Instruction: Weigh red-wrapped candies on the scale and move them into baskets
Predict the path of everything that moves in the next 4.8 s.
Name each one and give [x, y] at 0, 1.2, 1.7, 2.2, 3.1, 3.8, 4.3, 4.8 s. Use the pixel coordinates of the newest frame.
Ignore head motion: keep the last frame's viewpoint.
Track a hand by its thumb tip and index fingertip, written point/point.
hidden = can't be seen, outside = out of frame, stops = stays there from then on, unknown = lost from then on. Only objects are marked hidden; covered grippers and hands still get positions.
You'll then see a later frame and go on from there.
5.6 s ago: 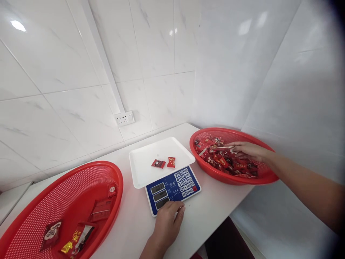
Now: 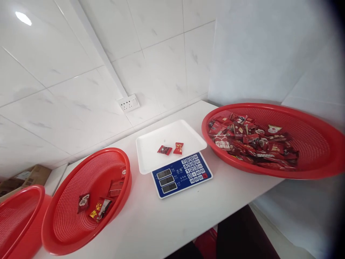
flat red candy with gold lettering: hidden hidden hidden hidden hidden [237, 110] [167, 158] [164, 161]
red candy packet: hidden hidden hidden hidden hidden hidden [172, 147] [176, 135]

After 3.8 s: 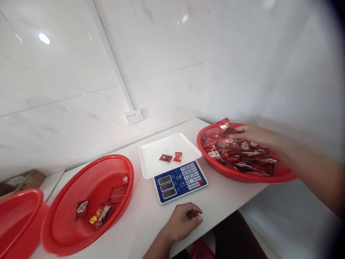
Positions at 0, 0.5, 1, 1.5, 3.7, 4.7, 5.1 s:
flat red candy with gold lettering: [224, 126] [168, 164] [165, 167] stops
red candy packet: hidden [169, 157] [174, 146] [168, 151] stops
red candy with white logo: hidden hidden hidden hidden [202, 142] [176, 157] [176, 157]
right hand: [231, 138]/[234, 141] [174, 155]/[172, 156] [181, 144]/[179, 145] [176, 156]/[175, 149] [207, 144]/[203, 140] [231, 156]/[218, 145] [219, 155]/[218, 152]

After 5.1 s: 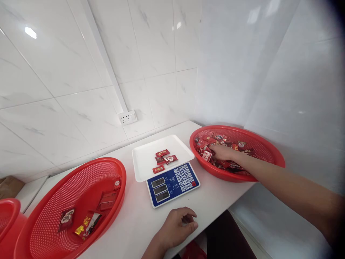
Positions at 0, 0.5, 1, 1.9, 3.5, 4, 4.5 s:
red candy with white edge: hidden [232, 141] [226, 137] [169, 158] [164, 154] stops
shiny dark red candy: hidden hidden hidden [175, 212] [206, 195] hidden hidden
left hand: [196, 225]/[198, 219] [197, 227]/[198, 219] [197, 218]/[197, 213] [178, 210]/[179, 210] [187, 227]/[187, 222] [185, 225]/[186, 226] [185, 224]/[187, 226]
right hand: [210, 157]/[210, 154] [234, 148]/[236, 147] [219, 146]/[219, 145] [175, 161]/[170, 153] [207, 200]/[204, 203] unknown

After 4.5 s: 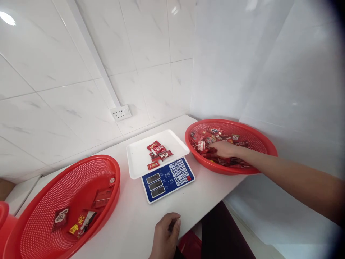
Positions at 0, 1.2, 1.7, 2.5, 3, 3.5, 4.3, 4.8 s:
small red candy packet: hidden [224, 132] [197, 144] hidden hidden hidden hidden hidden
cream and red patterned candy: hidden hidden hidden [211, 141] [177, 145] [161, 158] stops
left hand: [179, 218]/[181, 219] [179, 220]/[182, 219] [178, 223]/[182, 220] [179, 222]/[182, 220] [179, 224]/[182, 219] [179, 227]/[183, 220] [180, 224]/[185, 219] [160, 177]/[161, 173]
right hand: [213, 155]/[210, 154] [219, 133]/[218, 132] [196, 145]/[194, 144] [213, 150]/[216, 152] [179, 147]/[178, 147] [181, 172]/[177, 170] [185, 201]/[187, 207] [187, 201]/[187, 207]

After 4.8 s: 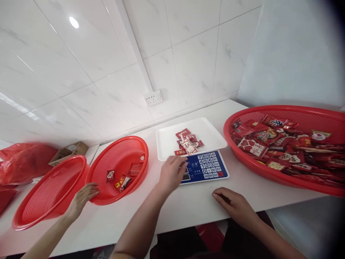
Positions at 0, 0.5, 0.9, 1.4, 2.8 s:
handful of red-wrapped candies: [188, 142] [188, 141] [190, 139] [179, 129] [105, 186]
left hand: [186, 164]/[188, 161] [179, 143]/[182, 134] [201, 147]/[196, 135] [182, 126]/[180, 128] [196, 131]/[193, 129]

